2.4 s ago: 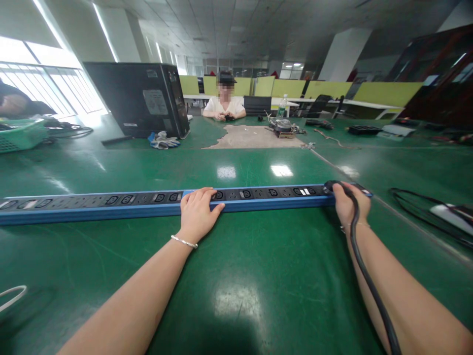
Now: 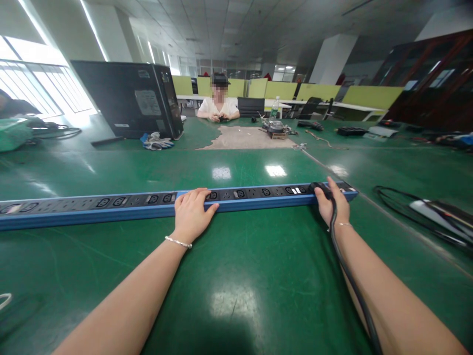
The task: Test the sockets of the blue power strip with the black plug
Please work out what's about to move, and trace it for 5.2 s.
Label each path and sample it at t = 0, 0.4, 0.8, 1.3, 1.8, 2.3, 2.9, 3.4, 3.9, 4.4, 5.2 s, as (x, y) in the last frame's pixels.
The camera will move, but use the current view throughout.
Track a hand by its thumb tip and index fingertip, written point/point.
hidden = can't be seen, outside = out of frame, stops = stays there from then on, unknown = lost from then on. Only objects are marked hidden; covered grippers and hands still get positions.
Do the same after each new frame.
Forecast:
black plug with cord: (315, 187) (316, 188) (317, 187) (329, 180) (282, 187) stops
right hand: (318, 190)/(322, 182) (317, 190)/(318, 181) (318, 189)/(318, 182) (331, 182)/(332, 180) (284, 186)/(283, 179) (284, 187)/(284, 178) (284, 187)/(285, 179) (281, 191)/(282, 182) (281, 194)/(280, 184) (278, 191)/(279, 183) (278, 191)/(279, 184)

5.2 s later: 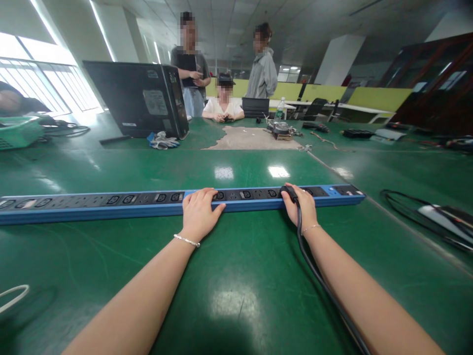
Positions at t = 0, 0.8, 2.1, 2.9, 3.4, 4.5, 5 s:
black plug with cord: (287, 191) (287, 191) (234, 190) (236, 189) (235, 195) stops
left hand: (222, 204)/(217, 193) (223, 203)/(217, 193) (223, 204)/(219, 193) (223, 204)/(219, 192) (223, 204)/(218, 193) (240, 200)/(240, 193) (238, 201)/(240, 193)
right hand: (283, 193)/(284, 186) (285, 191)/(284, 187) (229, 189)/(232, 184) (231, 189)/(234, 186) (231, 197)/(234, 187) (248, 208)/(245, 191) (248, 207)/(246, 190)

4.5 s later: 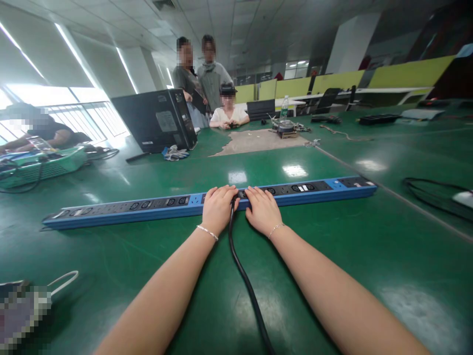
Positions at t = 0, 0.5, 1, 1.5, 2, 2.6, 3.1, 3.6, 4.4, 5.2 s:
black plug with cord: (234, 196) (234, 197) (233, 198) (233, 197) (233, 196) (226, 186) (189, 192) (192, 196) stops
left hand: (238, 199)/(238, 192) (237, 200)/(238, 193) (237, 200)/(238, 193) (232, 198)/(238, 193) (236, 197)/(236, 188) (227, 187)/(226, 179) (190, 195)/(191, 187) (195, 198)/(197, 190) (194, 195)/(195, 195) (196, 196)/(195, 197)

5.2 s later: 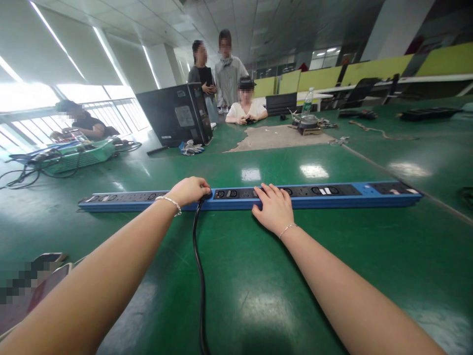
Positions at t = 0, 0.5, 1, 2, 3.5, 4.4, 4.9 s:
black plug with cord: (205, 192) (206, 192) (206, 190) (167, 189) (170, 191) (170, 191) (168, 177)
left hand: (209, 191)/(207, 193) (210, 190)/(208, 192) (210, 189)/(208, 189) (170, 189)/(167, 188) (175, 193)/(171, 192) (175, 192)/(171, 191) (169, 175)/(167, 177)

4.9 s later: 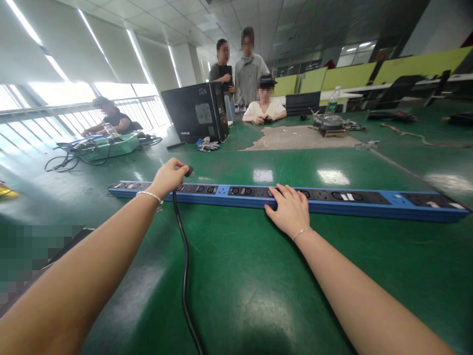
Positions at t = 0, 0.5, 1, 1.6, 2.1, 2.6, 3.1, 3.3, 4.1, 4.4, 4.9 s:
black plug with cord: (187, 172) (219, 184) (220, 185) (222, 188) stops
left hand: (188, 170)/(186, 171) (220, 184)/(217, 184) (221, 183)/(219, 184) (223, 186)/(221, 185) (224, 187)/(221, 186) (224, 187)/(221, 186) (214, 198)/(216, 187) stops
right hand: (268, 205)/(270, 190) (268, 205)/(270, 190) (268, 205)/(270, 190) (268, 205)/(270, 190) (268, 205)/(270, 189) (269, 206)/(270, 190) (270, 205)/(271, 190) (269, 206)/(269, 189) (218, 191)/(218, 184) stops

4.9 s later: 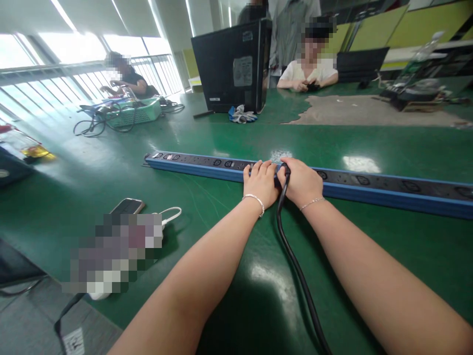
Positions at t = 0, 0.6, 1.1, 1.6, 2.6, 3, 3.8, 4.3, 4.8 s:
black plug with cord: (284, 171) (286, 171) (309, 159) (350, 174) (347, 173) (345, 176) stops
right hand: (283, 168)/(280, 161) (283, 170)/(283, 160) (299, 157)/(302, 151) (352, 160)/(343, 165) (342, 167)/(338, 168) (336, 174)/(334, 169) (338, 176)/(341, 164) (340, 177)/(344, 165) (340, 174)/(340, 170)

